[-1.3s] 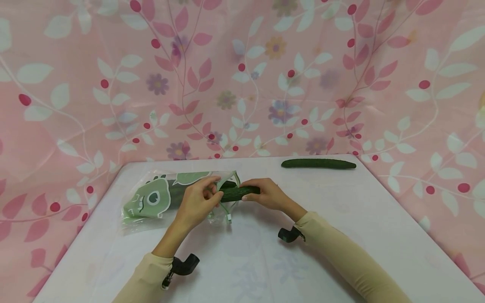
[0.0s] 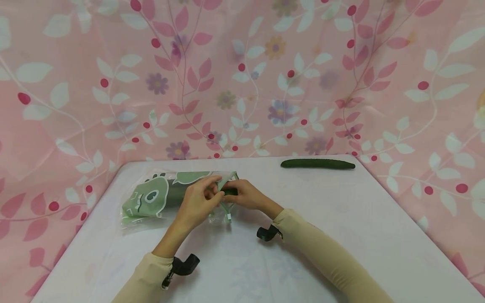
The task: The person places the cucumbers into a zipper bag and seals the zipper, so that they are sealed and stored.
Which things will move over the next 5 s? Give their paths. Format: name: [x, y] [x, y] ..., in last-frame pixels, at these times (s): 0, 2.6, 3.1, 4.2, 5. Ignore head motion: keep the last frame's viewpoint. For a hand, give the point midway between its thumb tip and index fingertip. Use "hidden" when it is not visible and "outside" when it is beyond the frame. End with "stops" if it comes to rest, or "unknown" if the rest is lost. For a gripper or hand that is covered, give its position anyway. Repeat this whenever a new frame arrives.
right hand: [218, 198] [214, 205] [221, 204] [230, 192] [251, 182]

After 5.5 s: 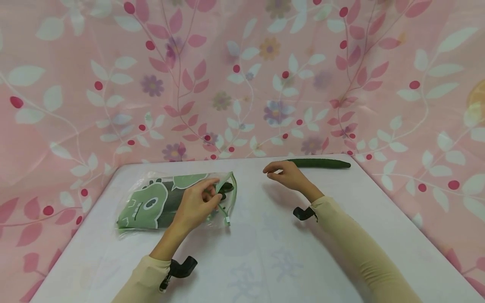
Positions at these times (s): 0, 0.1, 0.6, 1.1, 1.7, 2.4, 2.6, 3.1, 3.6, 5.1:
right hand: [264, 174] [267, 173] [284, 165] [300, 161] [324, 159] [335, 164] [336, 165] [334, 172] [334, 173] [329, 165]

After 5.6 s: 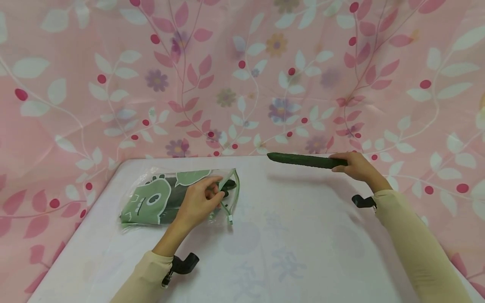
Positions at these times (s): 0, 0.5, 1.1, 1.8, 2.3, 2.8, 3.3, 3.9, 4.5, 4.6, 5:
dark green cucumber: [308, 160] [302, 166] [293, 174] [283, 179] [273, 181] [264, 184] [255, 186] [241, 184] [230, 186] [229, 186] [225, 185]
right hand: [331, 164] [325, 169] [318, 175] [306, 180] [298, 181] [290, 184] [280, 186] [267, 186] [254, 188] [253, 188] [250, 187]

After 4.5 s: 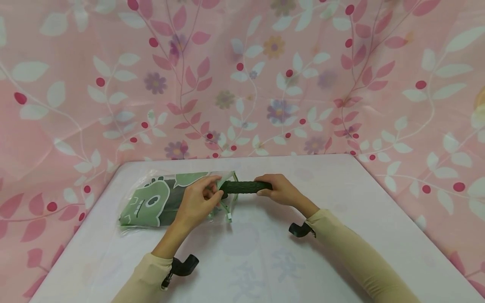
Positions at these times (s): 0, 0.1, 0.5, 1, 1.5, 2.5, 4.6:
dark green cucumber: [229, 188] [228, 188] [224, 187] [215, 187] [205, 189] hidden hidden
right hand: [253, 189] [252, 189] [249, 189] [240, 189] [229, 189] [218, 195] [210, 195]

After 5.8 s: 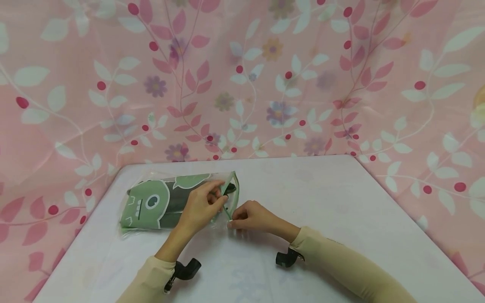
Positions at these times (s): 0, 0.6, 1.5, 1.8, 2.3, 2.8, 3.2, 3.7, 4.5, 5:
left hand: [224, 191] [225, 223] [226, 229] [226, 226] [225, 228] [223, 230] [223, 232] [223, 232] [221, 242] [218, 235]
right hand: [229, 229] [228, 226] [229, 225] [229, 225] [230, 219] [228, 210] [228, 202] [229, 197] stops

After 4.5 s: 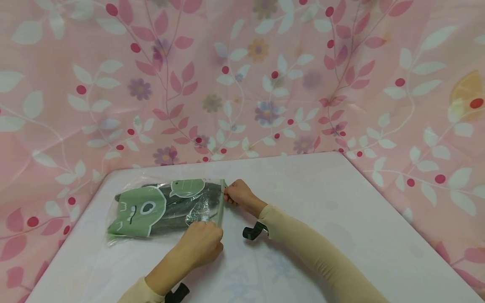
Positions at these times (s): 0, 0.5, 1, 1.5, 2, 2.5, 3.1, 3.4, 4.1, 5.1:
left hand: [212, 245] [209, 238] [213, 237] [212, 240] [213, 240] [214, 236] [216, 237] [216, 237] [218, 235] [219, 234]
right hand: [221, 195] [220, 195] [223, 193] [225, 190] [225, 188] [225, 186] [223, 186] [223, 185] [222, 182] [222, 180]

